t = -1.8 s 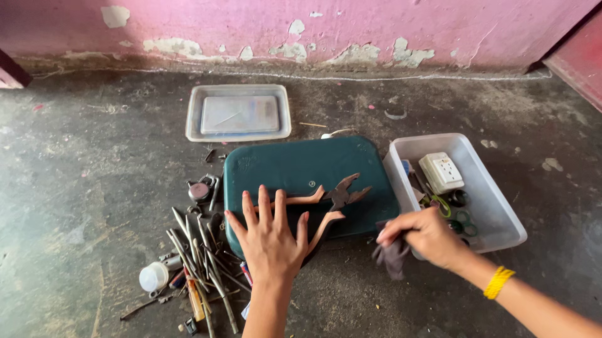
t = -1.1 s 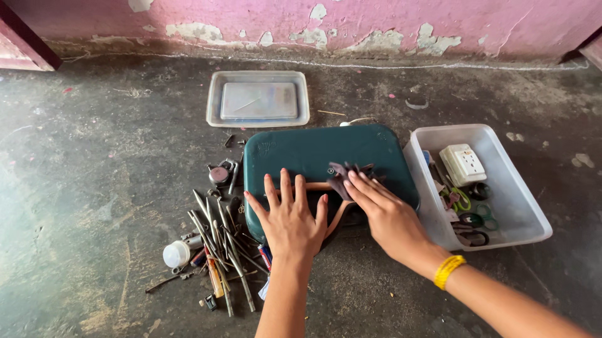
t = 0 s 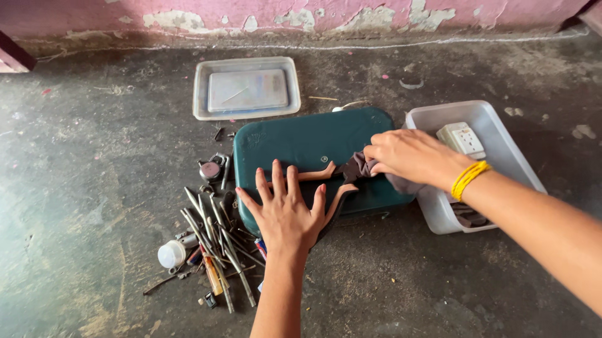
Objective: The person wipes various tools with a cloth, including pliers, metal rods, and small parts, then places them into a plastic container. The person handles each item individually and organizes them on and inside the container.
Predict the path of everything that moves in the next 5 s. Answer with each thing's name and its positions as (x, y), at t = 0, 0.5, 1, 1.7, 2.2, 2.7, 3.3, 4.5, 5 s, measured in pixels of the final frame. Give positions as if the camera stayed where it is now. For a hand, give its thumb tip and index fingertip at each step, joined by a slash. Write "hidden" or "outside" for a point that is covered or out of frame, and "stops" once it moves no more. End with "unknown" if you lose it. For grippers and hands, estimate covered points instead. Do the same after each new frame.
pliers with peach and black handles: (337, 179) (338, 179) (339, 179) (340, 179) (336, 170) (326, 171) (326, 167) (324, 164) (309, 155)
dark purple cloth: (367, 167) (356, 151) (349, 157) (345, 160) (371, 163) (351, 190) (343, 192) (343, 182) (318, 158)
left hand: (320, 188)/(287, 167) (321, 190)/(287, 169) (321, 186)/(289, 167) (315, 185)/(292, 167) (310, 183)/(295, 185) (324, 194)/(312, 202) (326, 192)/(306, 159) (322, 197)/(306, 165) (322, 195)/(302, 165)
right hand: (374, 171)/(376, 159) (374, 153)/(358, 143) (371, 157)/(365, 153) (358, 163)/(351, 156) (378, 160)/(368, 137) (386, 219)/(356, 198) (376, 209)/(345, 177) (364, 189)/(349, 175) (339, 175)/(327, 143)

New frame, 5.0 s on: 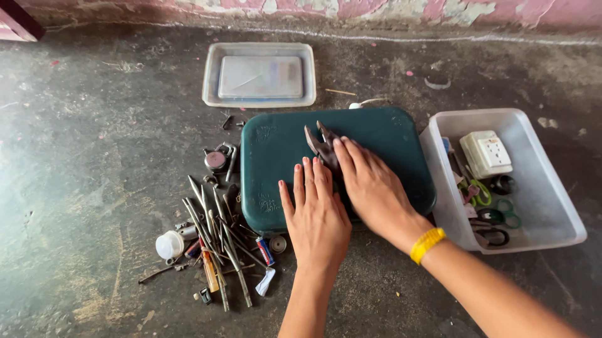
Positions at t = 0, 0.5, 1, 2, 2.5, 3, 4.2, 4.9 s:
pliers with peach and black handles: (322, 151) (339, 166) (334, 133) (332, 181) (337, 201) (337, 201) (335, 189) (334, 185)
dark purple cloth: (331, 155) (389, 206) (440, 199) (394, 207) (338, 155) (345, 172) (337, 217) (331, 149)
left hand: (332, 195)/(313, 162) (320, 197)/(313, 170) (306, 139)/(312, 139) (344, 234)/(345, 190) (335, 219)/(321, 174) (318, 210)/(319, 172) (298, 199)/(304, 173) (301, 196)/(305, 173)
right hand: (352, 175)/(342, 139) (422, 223)/(402, 197) (438, 185)/(424, 167) (420, 211)/(393, 196) (343, 178)/(337, 145) (369, 202)/(348, 177) (348, 237)/(339, 231) (343, 164)/(337, 136)

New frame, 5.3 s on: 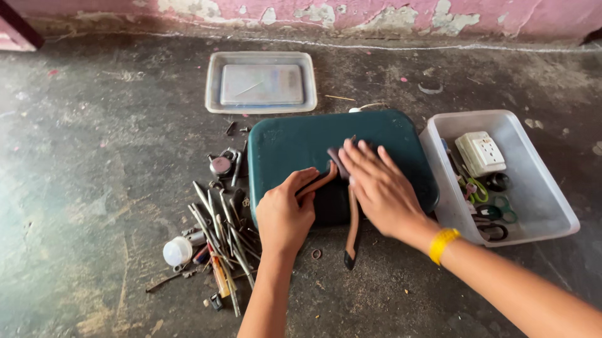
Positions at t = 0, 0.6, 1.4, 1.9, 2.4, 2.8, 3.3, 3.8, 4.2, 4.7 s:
pliers with peach and black handles: (342, 183) (349, 172) (400, 147) (408, 153) stops
dark purple cloth: (340, 161) (394, 193) (426, 171) (411, 134) (353, 121) (292, 182) (289, 147) (305, 263) (344, 174) (321, 182)
small translucent white jar: (178, 251) (178, 251) (178, 251) (178, 251) (178, 251) (178, 251) (185, 248) (192, 245) (315, 194) hidden
left hand: (309, 193)/(313, 170) (321, 184)/(326, 164) (399, 172)/(394, 143) (321, 170)/(313, 155) (272, 193)/(269, 156) (272, 195)/(263, 161) (182, 236)/(183, 216) (204, 253)/(184, 224) (331, 211)/(311, 181) (324, 214)/(306, 165)
right hand: (353, 177)/(344, 148) (415, 190)/(393, 179) (419, 185)/(427, 161) (411, 146)/(427, 126) (364, 153)/(353, 126) (314, 211)/(283, 186) (309, 181)/(293, 154) (340, 244)/(311, 239) (372, 176)/(355, 167) (323, 197)/(325, 171)

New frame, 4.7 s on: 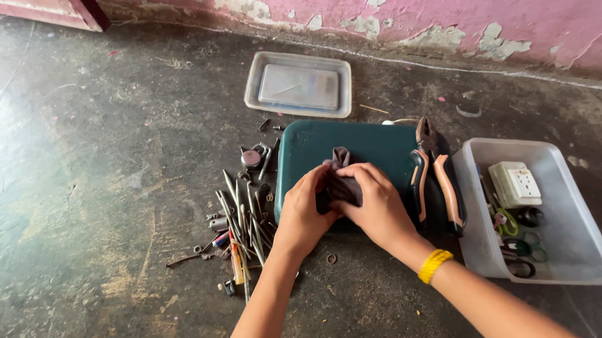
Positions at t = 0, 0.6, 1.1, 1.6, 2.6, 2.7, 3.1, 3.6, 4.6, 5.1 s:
dark purple cloth: (340, 180) (342, 179) (343, 171) (366, 190) (377, 159) (376, 157) (373, 157) (380, 180) (338, 166) (346, 178)
small translucent white jar: hidden hidden hidden (351, 185) (557, 183) (551, 206) (546, 245) (547, 250) (551, 261) (551, 261)
red and blue battery: (288, 245) (288, 245) (288, 245) (288, 245) (288, 245) (288, 245) (288, 245) (288, 245) (288, 245) (300, 233)
left hand: (339, 212)/(327, 163) (341, 202)/(320, 159) (343, 200)/(325, 161) (349, 202)/(331, 165) (406, 191)/(399, 164) (402, 192)/(397, 164) (400, 193)/(396, 165) (387, 183)/(387, 160) (253, 220)/(250, 214) (292, 240)/(275, 239)
right hand: (340, 196)/(345, 171) (358, 193)/(352, 181) (345, 186)/(349, 171) (385, 213)/(370, 199) (558, 194)/(554, 165) (557, 215)/(547, 193) (555, 256)/(543, 227) (443, 175)/(440, 168) (358, 192)/(346, 181) (370, 206)/(352, 197)

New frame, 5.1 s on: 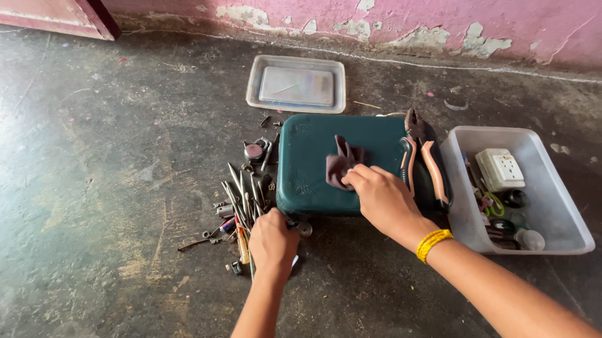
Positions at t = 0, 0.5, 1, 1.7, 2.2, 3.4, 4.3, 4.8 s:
dark purple cloth: (342, 165) (329, 167) (337, 195) (369, 147) (341, 149) (341, 149) (318, 167) (324, 168)
red and blue battery: (304, 218) (315, 203) (328, 185) (335, 162) (443, 147) hidden hidden hidden
red and blue battery: (228, 224) (228, 224) (228, 224) (228, 224) (228, 224) (228, 224) (234, 231) (216, 207)
left hand: (295, 225)/(280, 224) (330, 169)/(327, 162) (327, 183)/(328, 184) (349, 163)/(340, 164) (420, 171)/(397, 155) (404, 199)/(372, 154) (229, 236)/(225, 228) (210, 213)/(202, 214)
right hand: (364, 188)/(348, 181) (349, 187)/(341, 160) (340, 193)/(349, 181) (375, 137)/(364, 123) (453, 157)/(450, 142) (510, 168)/(505, 157) (331, 194)/(330, 177) (340, 195)/(333, 175)

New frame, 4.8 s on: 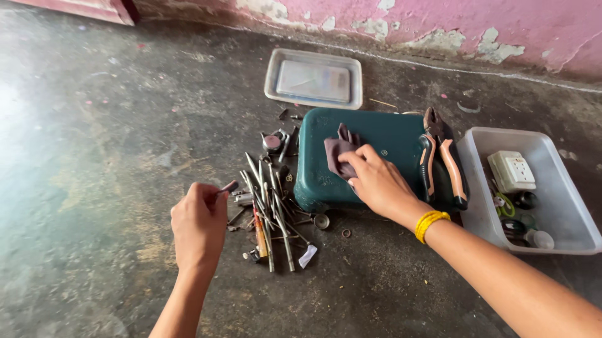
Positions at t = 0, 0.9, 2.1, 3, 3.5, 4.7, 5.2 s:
dark purple cloth: (340, 154) (360, 170) (406, 142) (532, 172) (508, 161) (361, 174) (348, 180)
red and blue battery: (228, 189) hidden (382, 132) (507, 171) hidden hidden hidden
left hand: (224, 194)/(215, 194) (349, 161)/(350, 163) (393, 142)/(383, 136) (423, 186)/(382, 144) (427, 196)/(384, 147) (299, 179)/(302, 170) (235, 195)/(242, 191)
right hand: (353, 183)/(347, 162) (357, 177)/(370, 161) (405, 146)/(390, 128) (508, 173)/(521, 175) (491, 167)/(501, 164) (356, 185)/(357, 153) (366, 190)/(352, 164)

